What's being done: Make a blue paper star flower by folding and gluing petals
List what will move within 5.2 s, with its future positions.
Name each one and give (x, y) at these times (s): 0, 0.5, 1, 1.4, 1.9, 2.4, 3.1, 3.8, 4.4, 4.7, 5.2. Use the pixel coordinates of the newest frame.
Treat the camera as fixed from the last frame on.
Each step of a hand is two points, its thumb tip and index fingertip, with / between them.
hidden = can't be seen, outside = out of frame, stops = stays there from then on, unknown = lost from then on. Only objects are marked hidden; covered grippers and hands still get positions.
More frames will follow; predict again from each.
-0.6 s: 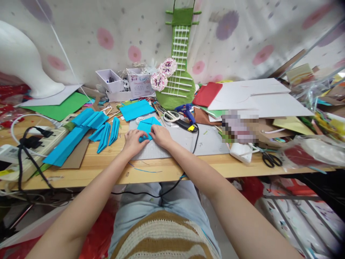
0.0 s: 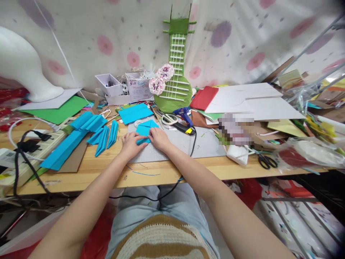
left hand: (147, 143)/(146, 138) (147, 143)/(146, 137) (147, 143)/(146, 137) (141, 131)/(139, 127) (141, 127)/(139, 119) (138, 138)/(146, 134) (152, 148)/(151, 144) (153, 141)/(151, 144) (152, 140)/(149, 139) (152, 140)/(151, 139) (153, 140)/(155, 138)
right hand: (149, 136)/(149, 134) (150, 140)/(151, 127) (161, 134)/(156, 124) (159, 133)/(157, 128) (162, 133)/(158, 128) (163, 131)/(160, 126) (166, 138)/(157, 135) (160, 142)/(158, 140) stops

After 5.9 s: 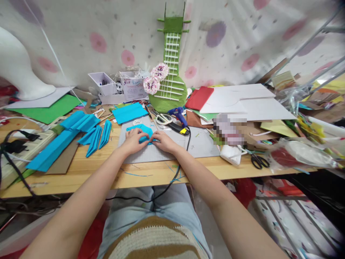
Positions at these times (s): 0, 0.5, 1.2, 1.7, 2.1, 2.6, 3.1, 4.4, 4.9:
folded blue paper petal: (142, 132) (142, 131) (145, 135) (144, 136) (143, 136) (141, 135) (143, 141) (145, 137) (145, 136)
left hand: (148, 141)/(149, 138) (151, 142)/(149, 138) (143, 147)/(149, 137) (141, 149)/(149, 138) (143, 148)/(149, 138) (130, 132)/(131, 129) (135, 138)/(134, 129) (142, 145)/(140, 146) (142, 141)/(139, 143)
right hand: (152, 142)/(149, 142) (152, 143)/(149, 142) (149, 144)/(149, 142) (146, 144)/(150, 140) (155, 143)/(153, 140) (156, 136)/(155, 135) (153, 138)/(151, 130) (152, 141)/(153, 141) (153, 139)/(152, 138)

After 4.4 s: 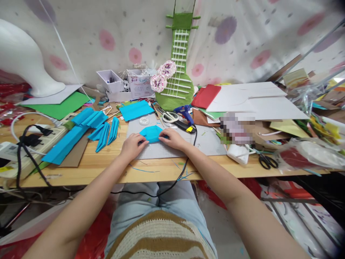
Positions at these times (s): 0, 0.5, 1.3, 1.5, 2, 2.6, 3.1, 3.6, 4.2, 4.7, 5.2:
left hand: (149, 142)/(146, 143) (148, 138)/(145, 140) (148, 138)/(144, 139) (148, 138)/(144, 139) (148, 138)/(145, 138) (146, 140)/(147, 138) (153, 140)/(151, 142) (156, 139)/(149, 140) (153, 141)/(148, 140) (146, 142)/(151, 140) (141, 130)/(146, 122)
right hand: (159, 139)/(159, 138) (159, 136)/(158, 135) (159, 137)/(158, 135) (159, 137)/(158, 136) (159, 136)/(159, 134) (159, 137)/(160, 126) (158, 138)/(157, 138) (159, 138)/(158, 138) (156, 139)/(157, 136) (163, 138)/(165, 131) (164, 137)/(166, 130)

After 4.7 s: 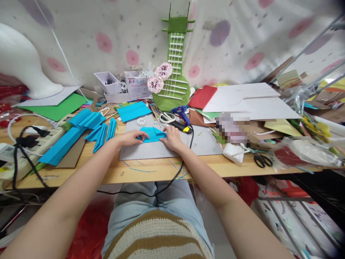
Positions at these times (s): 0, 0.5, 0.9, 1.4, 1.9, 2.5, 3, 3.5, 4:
folded blue paper petal: (150, 135) (148, 135) (147, 135) (148, 142) (151, 130) (143, 133) stops
left hand: (143, 143)/(148, 140) (138, 131)/(143, 122) (152, 126)/(150, 121) (158, 136)/(157, 133) (151, 121)/(149, 120) (132, 132)/(127, 129) (138, 138)/(139, 138) (139, 137)/(138, 137) (139, 136)/(134, 132)
right hand: (161, 139)/(163, 131) (161, 137)/(163, 131) (161, 137)/(160, 134) (170, 134)/(166, 131) (170, 131)/(167, 128) (153, 141)/(153, 137) (156, 140)/(152, 137) (153, 135)/(152, 136) (152, 134)/(153, 132)

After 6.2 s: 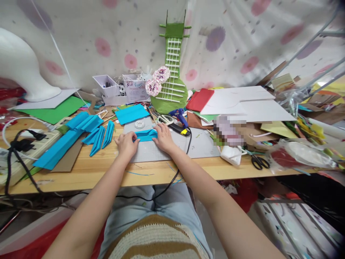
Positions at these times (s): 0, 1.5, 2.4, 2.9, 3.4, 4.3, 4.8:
left hand: (138, 139)/(136, 140) (140, 134)/(137, 132) (142, 138)/(141, 136) (141, 134)/(140, 136) (139, 139)/(138, 137) (137, 136)/(139, 134) (134, 134)/(133, 131)
right hand: (153, 138)/(153, 128) (152, 139)/(149, 131) (150, 134)/(148, 132) (151, 133)/(150, 132) (152, 132)/(152, 130) (151, 136)/(150, 133) (152, 140)/(148, 141)

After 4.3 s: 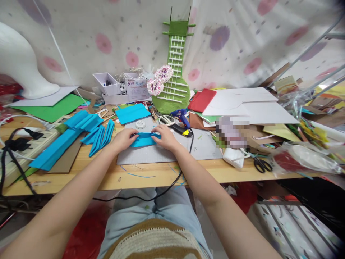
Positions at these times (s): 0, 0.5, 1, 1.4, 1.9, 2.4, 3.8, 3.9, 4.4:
folded blue paper petal: (143, 140) (142, 139) (150, 132) (149, 133) (147, 136) stops
left hand: (138, 136)/(140, 134) (136, 134)/(134, 131) (136, 141)/(139, 133) (142, 138)/(144, 135) (143, 144)/(142, 144) (141, 141)/(139, 138) (145, 144)/(153, 144) stops
right hand: (153, 136)/(151, 133) (153, 140)/(150, 141) (145, 120)/(144, 125) (157, 139)/(155, 135) (156, 140)/(155, 139) (155, 138)/(155, 135) (156, 137)/(154, 138) (156, 137)/(155, 137) (155, 136)/(158, 133)

